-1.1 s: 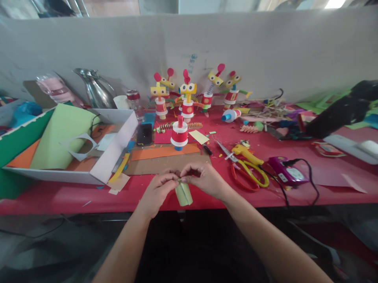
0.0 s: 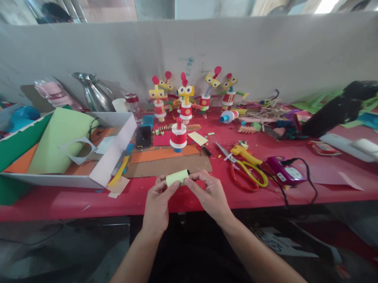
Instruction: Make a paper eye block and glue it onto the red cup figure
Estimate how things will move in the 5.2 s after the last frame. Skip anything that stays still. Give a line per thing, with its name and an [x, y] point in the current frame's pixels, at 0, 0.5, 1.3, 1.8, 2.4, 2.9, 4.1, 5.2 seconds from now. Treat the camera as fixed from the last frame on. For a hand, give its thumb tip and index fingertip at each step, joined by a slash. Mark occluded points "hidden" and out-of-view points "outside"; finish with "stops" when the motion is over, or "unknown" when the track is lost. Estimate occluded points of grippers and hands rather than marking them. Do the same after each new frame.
light green paper tube with blue lining: [177, 178] [176, 176] [178, 178] [174, 172] [157, 165] [162, 164] [153, 172] [179, 170]
scissors with red and yellow handles: [239, 166] [239, 166] [239, 166] [239, 166] [239, 166] hidden [217, 175] [226, 168]
left hand: [178, 182]/[177, 177] [176, 180]/[174, 175] [177, 181]/[176, 175] [170, 175]/[169, 175] [152, 170]/[152, 168] [154, 169]/[152, 170] [154, 175]/[157, 165] [173, 176]/[171, 173]
right hand: [186, 179]/[186, 184] [183, 179]/[184, 184] [186, 180]/[185, 189] [203, 175]/[198, 182] [237, 172]/[234, 165] unknown

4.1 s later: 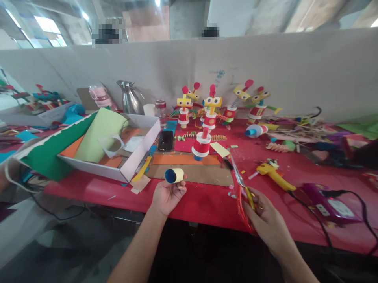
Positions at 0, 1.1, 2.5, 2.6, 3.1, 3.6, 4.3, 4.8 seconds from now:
light green paper tube with blue lining: [174, 175] [204, 178] [203, 183] [203, 184] [206, 188] [204, 189] [201, 184] [185, 180]
scissors with red and yellow handles: [242, 191] [253, 185] [253, 185] [253, 185] [253, 185] [253, 185] [253, 185] [248, 182]
left hand: [176, 179]/[179, 169] [197, 183]/[195, 180] [199, 189]/[195, 183] [199, 189]/[199, 187] [202, 191]/[201, 192] [199, 187]/[198, 193] [200, 186]/[188, 171] [196, 183]/[191, 176]
right hand: [241, 199]/[244, 189] [210, 182]/[206, 181] [214, 191]/[212, 192] [213, 192]/[211, 190] [209, 191]/[208, 195] [211, 188]/[206, 195] [208, 191]/[204, 196] [247, 190]/[249, 181]

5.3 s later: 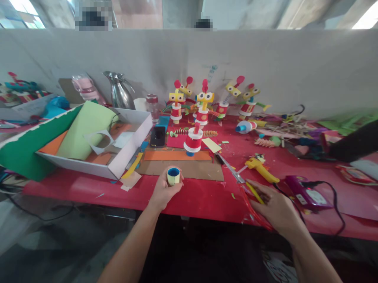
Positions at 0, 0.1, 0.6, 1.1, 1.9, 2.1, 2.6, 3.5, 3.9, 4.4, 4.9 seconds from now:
light green paper tube with blue lining: [173, 176] [177, 179] [178, 182] [178, 181] [174, 176] [175, 176] [177, 178] [176, 176] [174, 173] [187, 170] [190, 168]
scissors with red and yellow handles: [245, 187] [246, 193] [221, 208] [220, 207] [240, 185] [243, 173] [241, 176] [246, 171] [243, 160] [250, 162] [250, 162]
yellow hot glue gun: [260, 168] [260, 168] [260, 168] [260, 168] [260, 168] [260, 168] [261, 164] [277, 156] stops
left hand: [184, 183]/[181, 172] [189, 185]/[183, 175] [186, 190]/[185, 182] [187, 190]/[184, 184] [185, 179]/[180, 173] [185, 180]/[181, 174] [187, 182]/[182, 172] [186, 180]/[181, 171] [185, 179]/[180, 170] [191, 173]/[186, 164] [187, 169]/[187, 172]
right hand: [249, 197]/[246, 180] [246, 202]/[241, 183] [221, 223]/[219, 199] [224, 213]/[217, 197] [241, 192]/[242, 182] [244, 179]/[248, 176] [266, 173]/[269, 172] [243, 173]/[248, 169] [250, 171]/[246, 164] [199, 175]/[195, 172] [194, 175]/[192, 174]

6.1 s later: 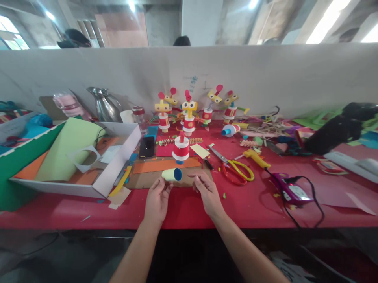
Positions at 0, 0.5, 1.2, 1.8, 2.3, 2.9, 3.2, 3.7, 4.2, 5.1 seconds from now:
light green paper tube with blue lining: [172, 175] [178, 178] [183, 179] [182, 177] [183, 178] [182, 186] [179, 184] [183, 186] [183, 187] [179, 180]
yellow hot glue gun: [255, 157] [255, 157] [255, 157] [255, 157] [255, 157] [255, 157] [255, 157] [255, 157] [255, 157] [254, 148]
left hand: [164, 177]/[165, 176] [175, 182]/[173, 180] [181, 184]/[181, 181] [180, 183]/[181, 181] [175, 183]/[170, 180] [184, 192]/[180, 174] [177, 183]/[173, 182] [178, 184]/[178, 187] [179, 185]/[174, 176] [175, 182]/[171, 174]
right hand: [195, 176]/[188, 176] [187, 187]/[189, 172] [185, 184]/[184, 187] [185, 183]/[184, 184] [186, 185]/[184, 183] [188, 184]/[188, 175] [187, 185]/[185, 178] [189, 181]/[184, 180] [189, 180]/[183, 180] [255, 156]/[257, 152]

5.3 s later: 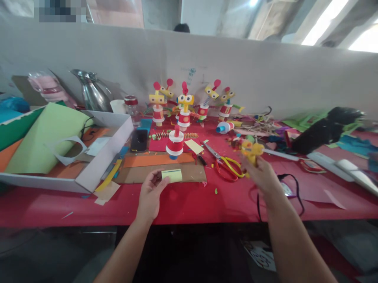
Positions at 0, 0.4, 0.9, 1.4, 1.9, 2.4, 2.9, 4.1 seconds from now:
yellow hot glue gun: [252, 152] [213, 184] [207, 184] [205, 187] [203, 187] [200, 189] [210, 185] [237, 157]
right hand: [240, 157]/[238, 161] [207, 194]/[207, 199] [203, 194]/[203, 200] [198, 197]/[203, 204] [197, 198]/[200, 202] [193, 199]/[197, 203] [202, 195]/[207, 203] [237, 159]/[242, 157]

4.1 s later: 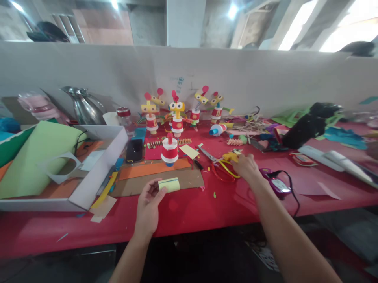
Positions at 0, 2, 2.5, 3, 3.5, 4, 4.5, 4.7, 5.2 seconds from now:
light green paper tube with blue lining: [169, 186] hidden [167, 183] [158, 182] [161, 182] [163, 181] [163, 183] [165, 182] [173, 186]
small pale yellow paper rectangle: [190, 152] [166, 182] [192, 175] [170, 185] [175, 175] [191, 179] [199, 145] [198, 149] [198, 149]
left hand: [165, 188]/[160, 180] [166, 190]/[165, 187] [162, 186]/[163, 187] [162, 189]/[163, 184] [163, 186]/[164, 185] [158, 186]/[157, 185] [158, 185]/[157, 184] [159, 185]/[159, 184] [168, 190]/[168, 185]
right hand: [232, 160]/[237, 158] [179, 192]/[165, 187] [206, 186]/[193, 176] [191, 196]/[168, 189] [195, 189]/[176, 175] [207, 189]/[193, 176] [208, 149]/[207, 142] [193, 174]/[188, 167] [184, 181]/[178, 181]

